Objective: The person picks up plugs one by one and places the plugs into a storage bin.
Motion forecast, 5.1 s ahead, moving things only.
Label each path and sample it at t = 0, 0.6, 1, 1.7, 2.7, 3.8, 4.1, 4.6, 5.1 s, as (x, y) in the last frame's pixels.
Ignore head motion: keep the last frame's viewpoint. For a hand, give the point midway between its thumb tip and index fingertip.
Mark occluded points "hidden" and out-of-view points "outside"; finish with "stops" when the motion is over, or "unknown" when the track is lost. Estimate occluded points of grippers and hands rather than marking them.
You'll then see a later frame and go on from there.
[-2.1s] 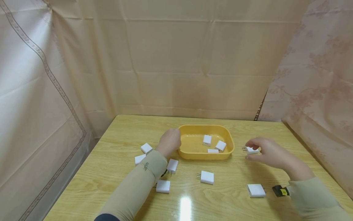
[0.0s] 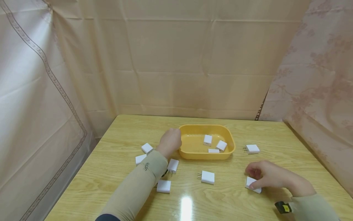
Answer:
white plug adapter: (254, 185) (254, 185) (253, 185) (253, 181) (252, 163) (238, 145) (232, 142) (224, 138) (215, 139)
right hand: (248, 181) (248, 183) (247, 183) (247, 179) (246, 162) (234, 146) (229, 143) (221, 138) (212, 139)

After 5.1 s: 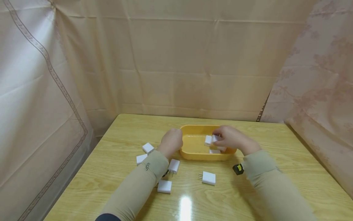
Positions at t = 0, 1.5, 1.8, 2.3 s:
white plug adapter: (216, 139) (207, 145) stops
right hand: (213, 139) (214, 137) (218, 134) (227, 131)

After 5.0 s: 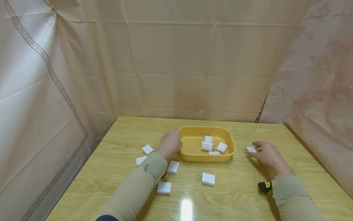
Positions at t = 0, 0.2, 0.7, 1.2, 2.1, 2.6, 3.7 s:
white plug adapter: (252, 150) (252, 150) (252, 150) (254, 146) (252, 131) (245, 131) (224, 129)
right hand: (250, 149) (250, 150) (251, 149) (251, 145) (250, 131) (244, 130) (224, 129)

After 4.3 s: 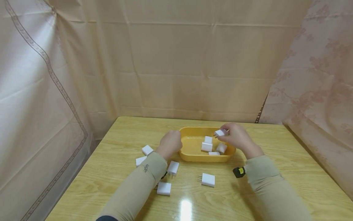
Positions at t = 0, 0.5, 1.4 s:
white plug adapter: (220, 133) (217, 144) (215, 142)

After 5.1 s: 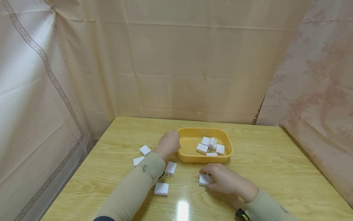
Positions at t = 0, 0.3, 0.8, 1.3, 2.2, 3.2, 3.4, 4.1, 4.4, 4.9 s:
white plug adapter: (205, 180) (204, 179) (206, 171) (213, 166) (214, 150) (211, 138) (210, 140) (204, 145) (203, 147) (198, 154)
right hand: (203, 180) (203, 179) (204, 171) (210, 167) (212, 151) (209, 139) (208, 139) (203, 145) stops

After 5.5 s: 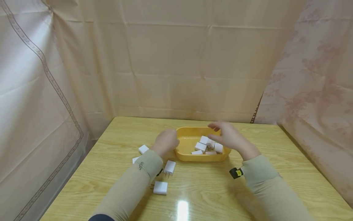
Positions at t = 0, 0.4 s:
left hand: (175, 141) (178, 133)
right hand: (209, 131) (217, 125)

